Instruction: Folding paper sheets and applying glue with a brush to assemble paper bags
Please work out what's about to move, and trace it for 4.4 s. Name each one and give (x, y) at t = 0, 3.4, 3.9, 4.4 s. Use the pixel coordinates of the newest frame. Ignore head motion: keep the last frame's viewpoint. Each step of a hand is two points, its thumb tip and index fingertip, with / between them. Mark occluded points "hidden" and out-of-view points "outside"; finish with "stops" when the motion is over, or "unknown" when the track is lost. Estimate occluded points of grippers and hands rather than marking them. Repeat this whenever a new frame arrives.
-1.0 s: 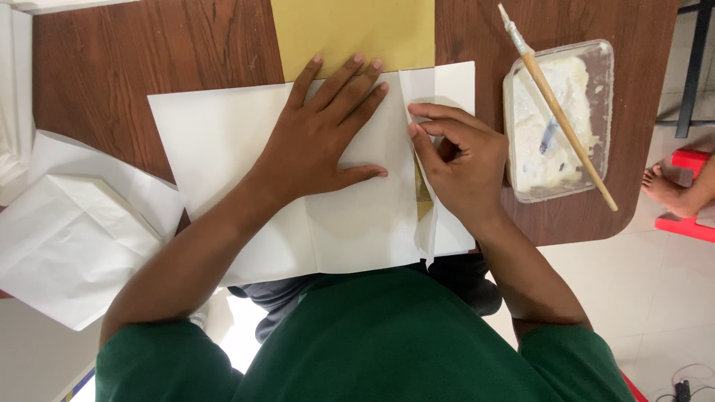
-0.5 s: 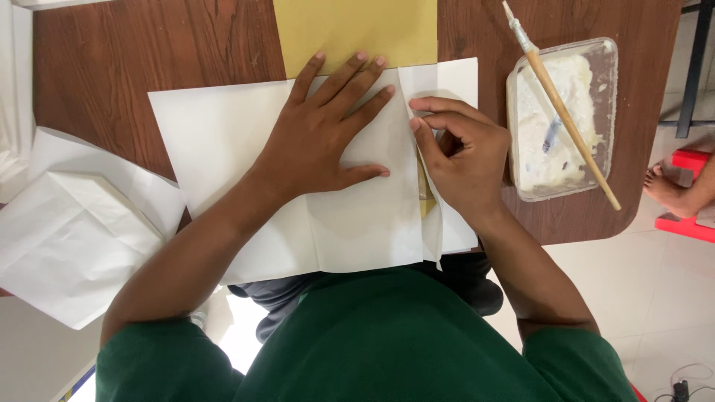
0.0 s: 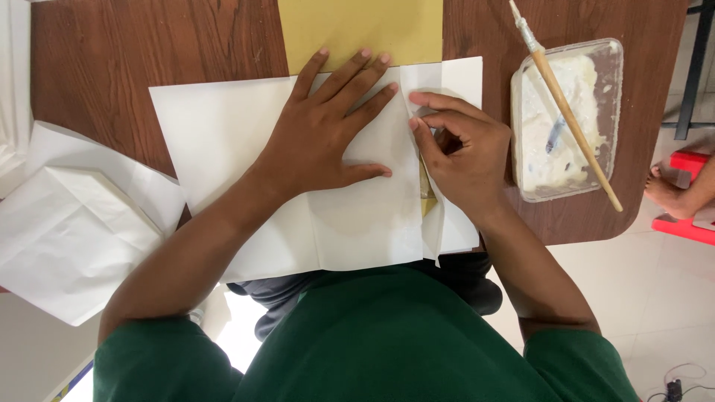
right hand: (415, 116)/(414, 130) (409, 257)/(415, 258) (389, 162)/(406, 107) (387, 278)/(397, 213)

